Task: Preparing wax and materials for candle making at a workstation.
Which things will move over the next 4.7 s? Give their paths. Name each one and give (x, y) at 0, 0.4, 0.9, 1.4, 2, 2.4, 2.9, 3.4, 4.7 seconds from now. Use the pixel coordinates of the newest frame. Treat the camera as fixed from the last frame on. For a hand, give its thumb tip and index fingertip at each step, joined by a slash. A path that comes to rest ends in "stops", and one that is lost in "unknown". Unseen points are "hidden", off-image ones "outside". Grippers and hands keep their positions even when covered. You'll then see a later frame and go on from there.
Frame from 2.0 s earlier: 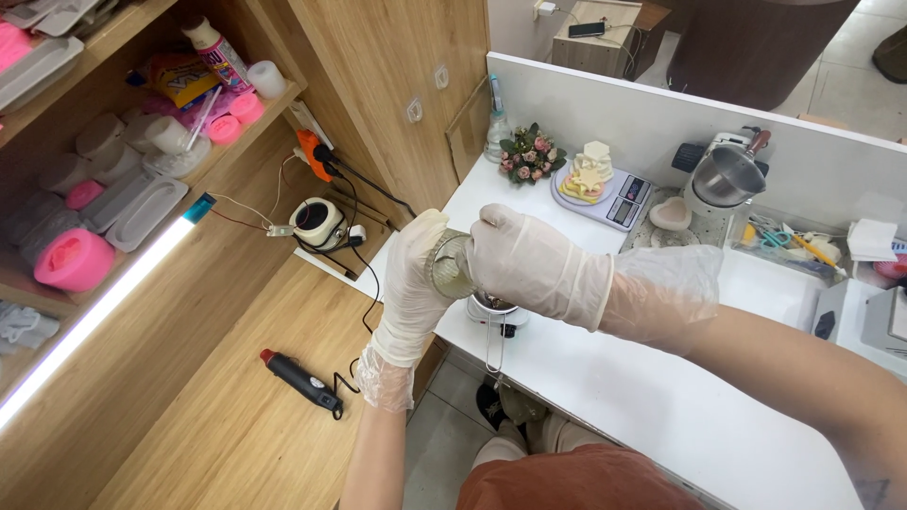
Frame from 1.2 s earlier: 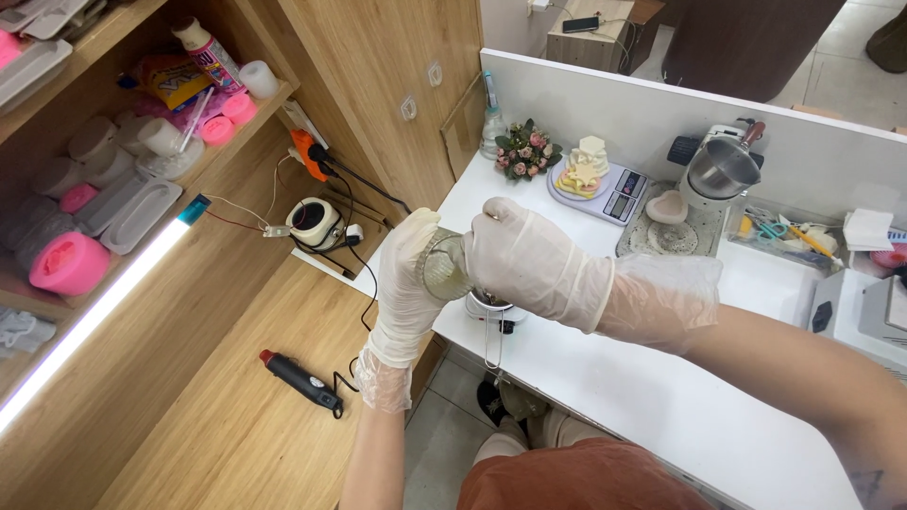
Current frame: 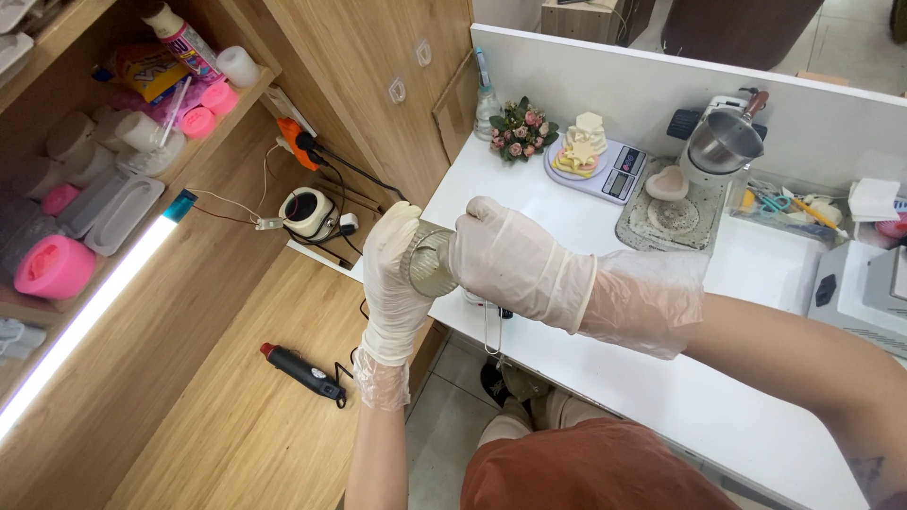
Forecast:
ribbed glass jar: (429, 261) (417, 262) (413, 262) (419, 255) (462, 245) (485, 244) (465, 257) (453, 301) (467, 273)
small gold spoon: hidden hidden (407, 261) (409, 267) (469, 263) (511, 254) (532, 256) (529, 260) (533, 266)
left hand: (458, 257)/(413, 227) (440, 252)/(398, 235) (447, 254)/(389, 233) (440, 250)/(394, 230) (468, 251)/(450, 218) (486, 250)/(475, 215) (473, 267)/(454, 234) (477, 310)/(436, 279) (477, 269)/(452, 247)
right hand: (474, 265)/(477, 261) (460, 269)/(464, 267) (448, 275)/(453, 272) (432, 277)/(443, 278) (478, 263)/(475, 274) (529, 254)/(517, 261) (542, 260)/(540, 257) (543, 270)/(534, 257) (560, 266)/(551, 266)

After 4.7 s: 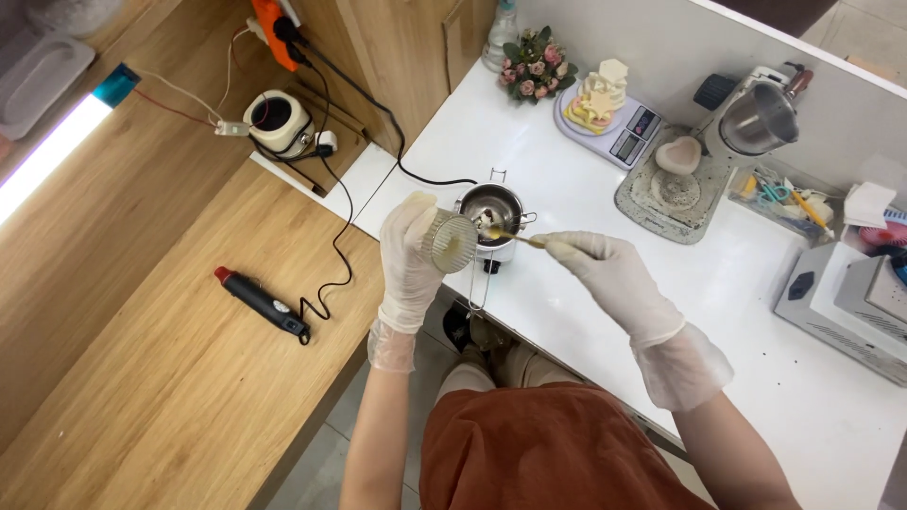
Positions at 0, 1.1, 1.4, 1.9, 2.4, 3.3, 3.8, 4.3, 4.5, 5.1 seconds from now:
ribbed glass jar: (448, 241) (484, 192) (473, 194) (454, 187) (469, 189) (442, 205) (465, 199) (467, 208) stops
small gold spoon: (522, 239) (507, 201) (508, 214) (496, 205) (501, 213) (525, 206) (487, 206) (488, 209) stops
left hand: (458, 235)/(435, 210) (482, 191)/(492, 166) (459, 191)/(482, 171) (443, 187)/(466, 168) (464, 191)/(486, 178) (447, 201)/(435, 180) (461, 194)/(477, 175) (453, 203)/(473, 183) (459, 206)/(477, 183) (457, 212)/(474, 188)
right hand: (553, 244)/(541, 241) (535, 214)/(515, 204) (545, 227)/(520, 216) (523, 215)/(506, 202) (527, 224)/(509, 215) (543, 227)/(540, 216) (506, 210)/(494, 203) (514, 218)/(498, 208) (501, 212)/(490, 205) (501, 218)/(492, 212)

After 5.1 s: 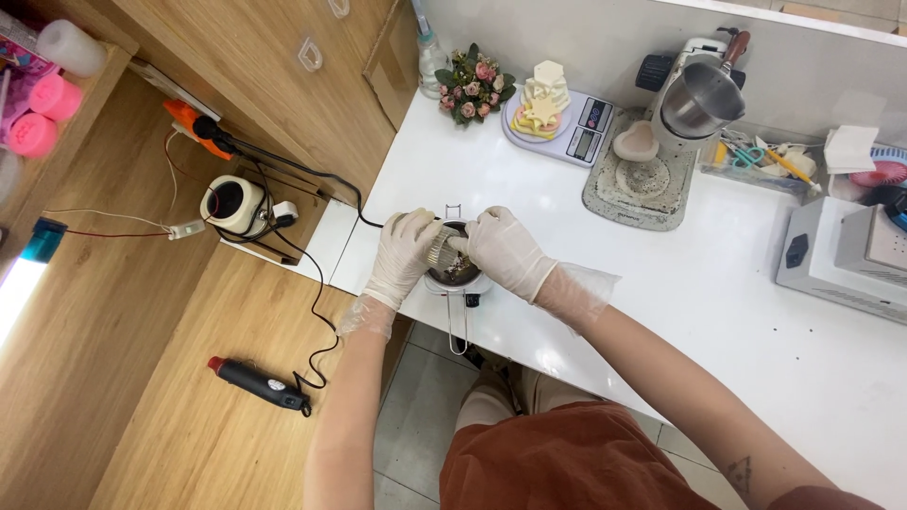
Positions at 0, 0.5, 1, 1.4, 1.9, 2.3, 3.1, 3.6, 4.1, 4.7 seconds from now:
ribbed glass jar: (438, 245) (432, 245) (424, 240) (434, 240) (420, 241) (404, 273) (445, 330) (422, 414) (440, 409) (491, 399)
small gold spoon: (457, 248) (459, 251) (447, 237) (439, 240) (478, 259) (480, 263) (485, 327) (482, 282) (483, 271) (482, 271)
left hand: (431, 246)/(440, 222) (424, 243)/(432, 220) (424, 239)/(416, 216) (427, 231)/(426, 215) (416, 236)/(414, 217) (445, 249)/(375, 254) (478, 310)/(455, 305) (463, 411)/(410, 387) (481, 410)/(429, 380) (519, 402)/(465, 367)
right hand: (472, 248)/(463, 243) (486, 256)/(478, 253) (473, 248)/(466, 243) (460, 254)/(451, 244) (499, 268)/(493, 262) (498, 274)/(491, 262) (537, 331)/(517, 314) (513, 292)/(501, 279) (493, 254)/(496, 259) (500, 394)/(515, 305)

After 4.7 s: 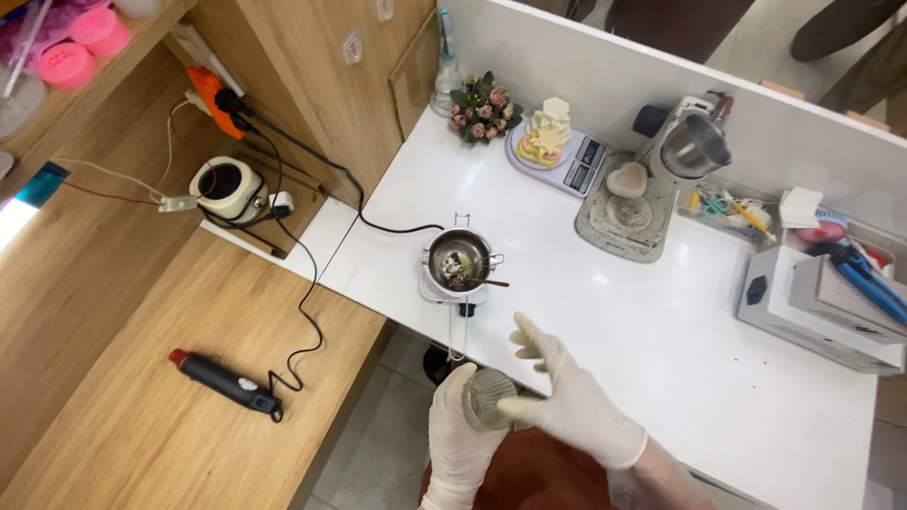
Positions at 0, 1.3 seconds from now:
ribbed glass jar: (489, 399) (625, 264)
left hand: (511, 409)/(465, 368) (512, 379)/(487, 347)
right hand: (503, 391)/(521, 311) (590, 282)/(640, 244)

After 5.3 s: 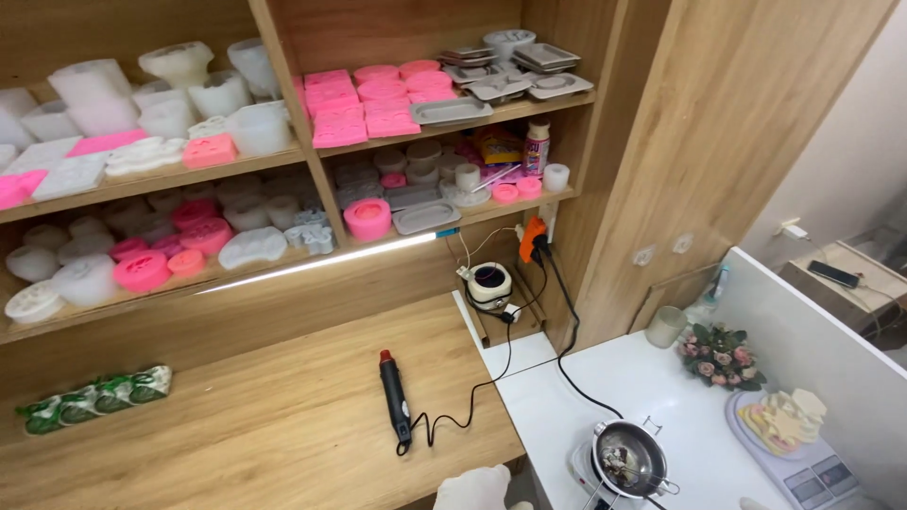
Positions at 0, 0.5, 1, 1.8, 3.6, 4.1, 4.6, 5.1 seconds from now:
round white silicone flower mold: (34, 302) (34, 302) (34, 302) (34, 302) outside outside (40, 331) (723, 445)

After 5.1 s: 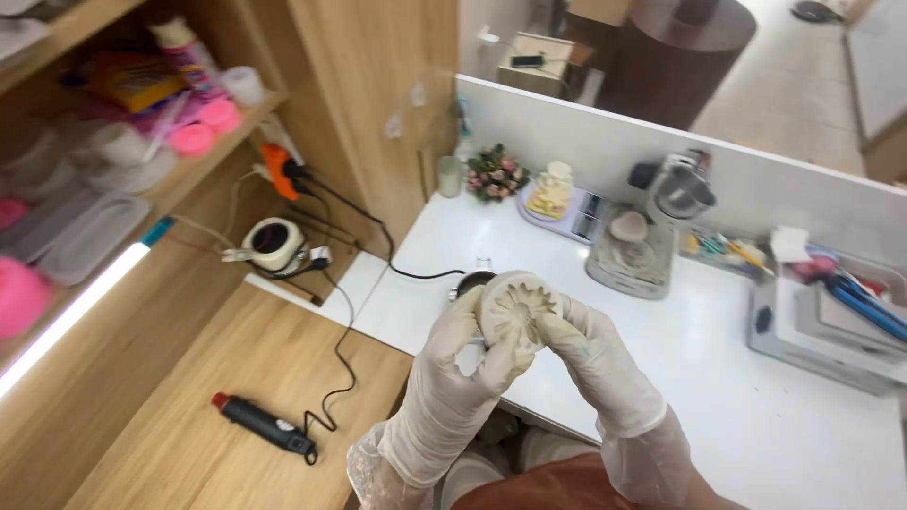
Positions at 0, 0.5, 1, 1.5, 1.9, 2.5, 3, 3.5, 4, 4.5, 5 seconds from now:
small gold spoon: hidden (519, 322) (519, 322) (519, 322) (519, 322) (511, 311) (511, 309) stops
round white silicone flower mold: (520, 309) (653, 286) (609, 326) (576, 364) (570, 352) (570, 352) hidden hidden hidden hidden hidden
left hand: (521, 353)/(515, 324) (599, 339)/(558, 283) (461, 399)/(435, 384) (510, 384)/(484, 350) (454, 398)/(430, 380) (441, 406)/(418, 388) (458, 414)/(435, 395) stops
right hand: (545, 317)/(521, 316) (643, 321)/(603, 327) (607, 337)/(600, 337) (573, 376)/(584, 388) (550, 345)/(565, 332) (524, 307)/(515, 310) (527, 295)/(517, 304) (524, 292)/(515, 302) stops

